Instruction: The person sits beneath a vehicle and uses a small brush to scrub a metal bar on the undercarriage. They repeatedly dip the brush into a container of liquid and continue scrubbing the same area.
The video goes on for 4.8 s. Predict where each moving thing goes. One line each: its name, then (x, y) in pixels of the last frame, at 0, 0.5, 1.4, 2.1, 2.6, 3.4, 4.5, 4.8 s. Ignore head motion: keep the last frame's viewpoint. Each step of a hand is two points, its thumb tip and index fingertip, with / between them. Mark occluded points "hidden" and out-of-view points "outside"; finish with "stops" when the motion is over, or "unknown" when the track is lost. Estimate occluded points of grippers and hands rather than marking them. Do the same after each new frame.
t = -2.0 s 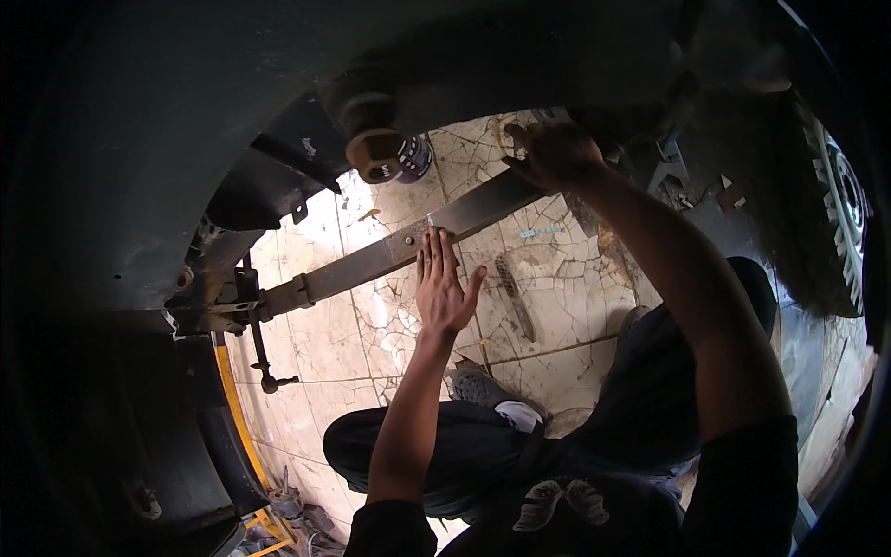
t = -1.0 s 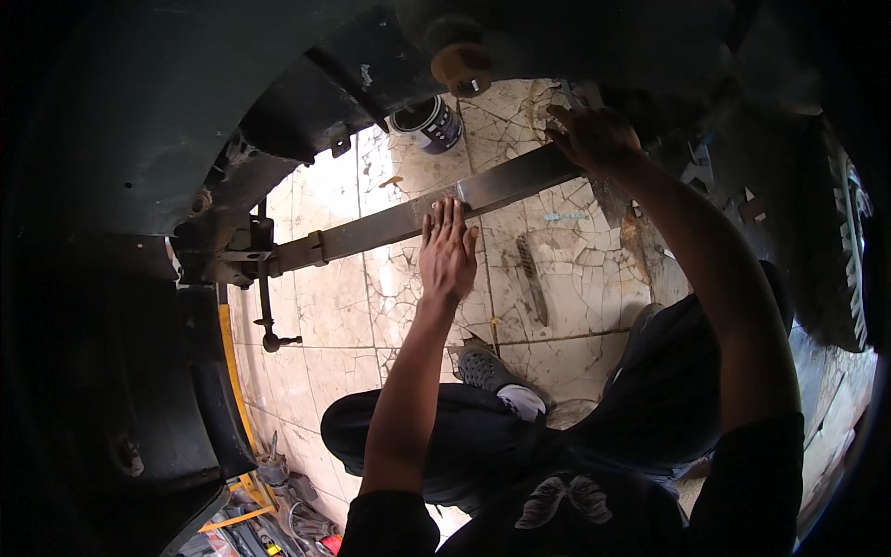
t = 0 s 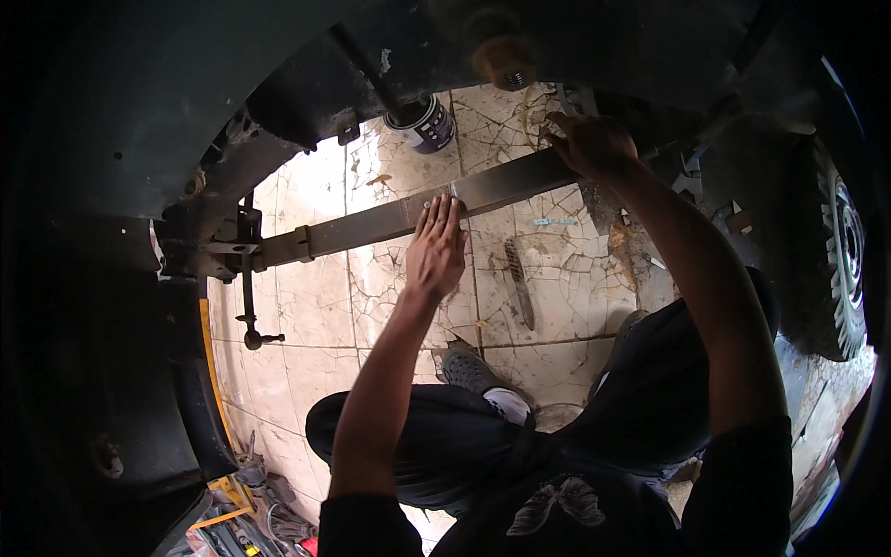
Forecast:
folded brown sandpaper: (447, 213) (447, 220) (460, 224) (466, 193) (481, 184) (485, 180) (490, 182) (507, 183)
left hand: (464, 231)/(452, 199) (468, 240)/(451, 197) (474, 253)/(461, 193) (495, 224)/(464, 170) (518, 214)/(479, 158) (504, 196)/(483, 163) (489, 191)/(488, 190) (502, 188)/(499, 162)

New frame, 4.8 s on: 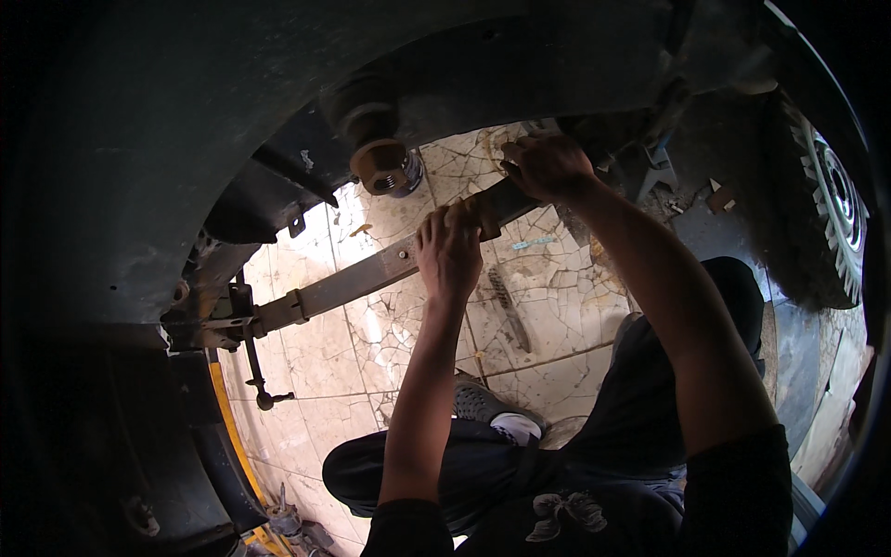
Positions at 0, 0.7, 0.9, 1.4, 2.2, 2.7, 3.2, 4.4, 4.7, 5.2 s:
folded brown sandpaper: (473, 220) (470, 238) (457, 211) (447, 221) (426, 238) (414, 239) (385, 246) (422, 253) (431, 239) (439, 230)
left hand: (470, 226)/(461, 201) (502, 251)/(471, 217) (491, 218)/(459, 189) (475, 217)/(439, 195) (458, 243)/(415, 221) (446, 240)/(404, 222) (415, 249)/(381, 234) (467, 266)/(422, 236) (470, 251)/(427, 223) (477, 242)/(436, 212)

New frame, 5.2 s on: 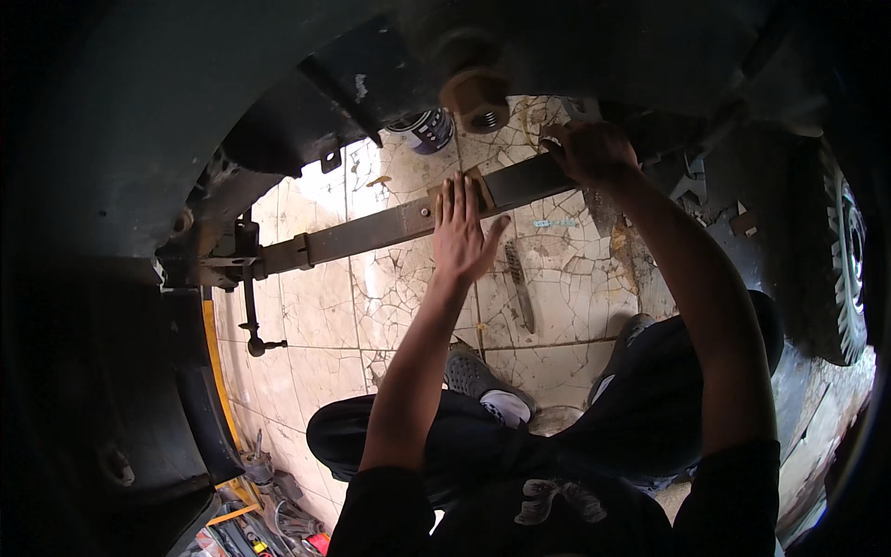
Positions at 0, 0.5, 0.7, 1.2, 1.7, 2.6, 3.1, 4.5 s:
folded brown sandpaper: (462, 195) (471, 204) (458, 200) (450, 196) (443, 192) (447, 188) (453, 188) (443, 194)
left hand: (500, 213)/(462, 175) (513, 227)/(470, 189) (498, 216)/(460, 176) (483, 206)/(449, 172) (486, 205)/(441, 173) (478, 203)/(447, 172) (485, 196)/(450, 167) (477, 199)/(430, 177)

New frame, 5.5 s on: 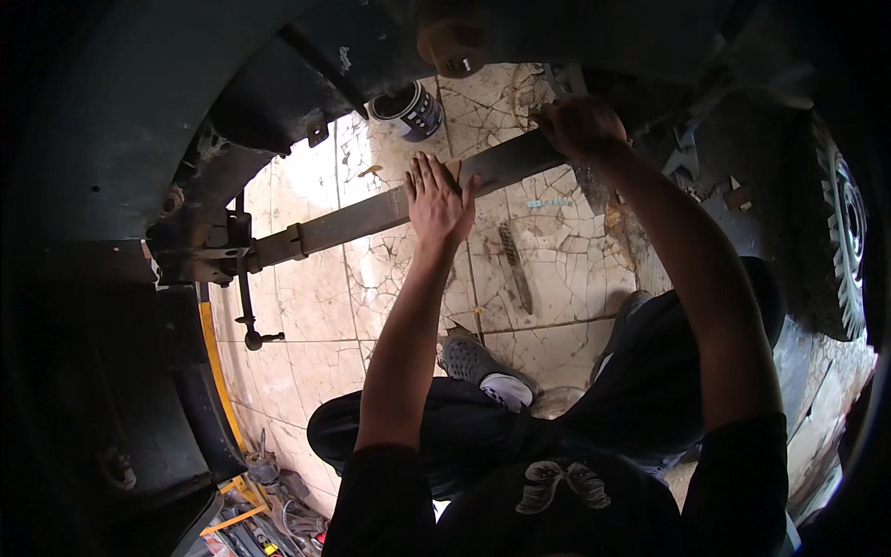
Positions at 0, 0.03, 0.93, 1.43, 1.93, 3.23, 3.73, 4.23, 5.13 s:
folded brown sandpaper: (437, 177) (443, 173) (407, 185) (409, 180) (403, 184) (420, 187) (429, 182) (439, 187) hidden
left hand: (475, 179)/(430, 153) (475, 178)/(430, 152) (438, 188)/(389, 170) (446, 175)/(392, 160) (434, 168)/(379, 160) (465, 192)/(401, 172) (457, 186)/(411, 167) (460, 193)/(417, 174) unknown

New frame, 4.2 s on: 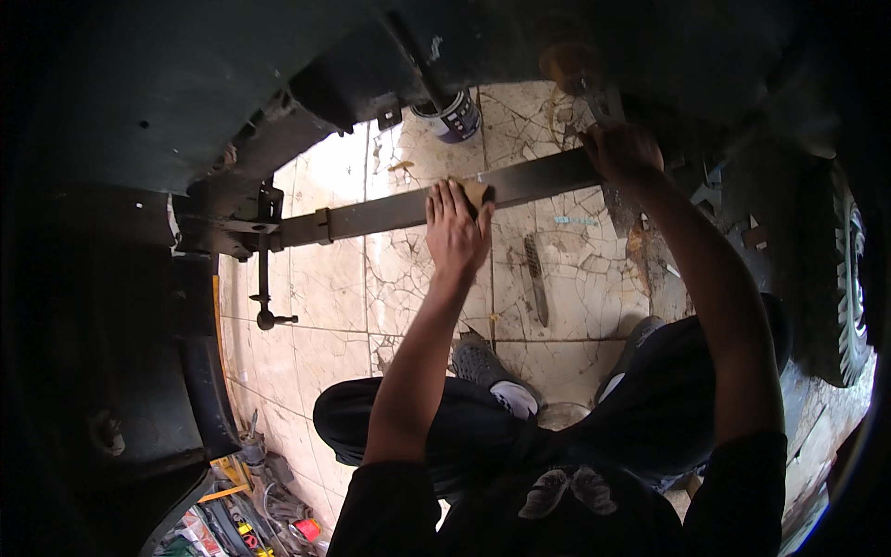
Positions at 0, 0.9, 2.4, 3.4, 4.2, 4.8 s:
folded brown sandpaper: (468, 196) hidden (488, 168) (478, 180) (457, 173) (475, 191)

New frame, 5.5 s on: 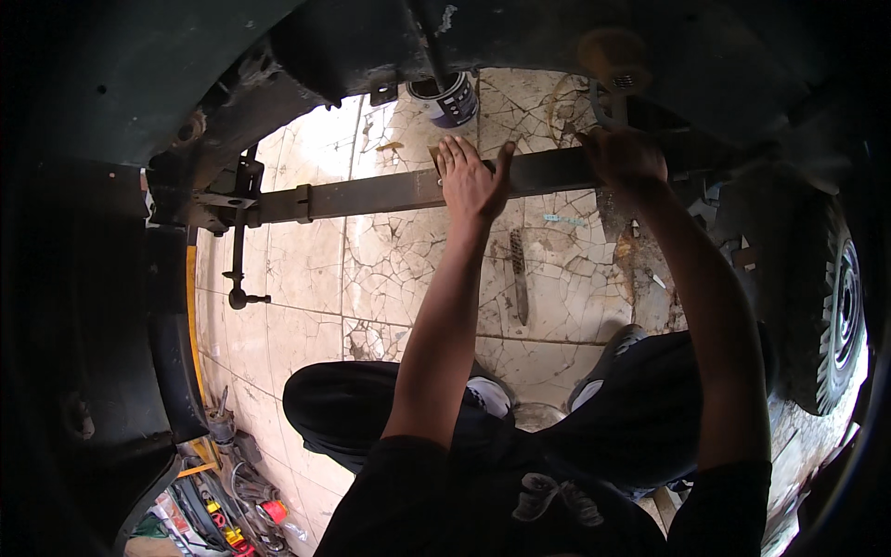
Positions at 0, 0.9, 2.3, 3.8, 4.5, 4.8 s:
folded brown sandpaper: (454, 164) (452, 181) (443, 178) (442, 176) (437, 178) (443, 183)
left hand: (506, 145)/(454, 136) (500, 218)/(457, 187) (474, 213)/(431, 178) (479, 210)/(430, 172) (477, 204)/(421, 168) (486, 218)/(429, 181)

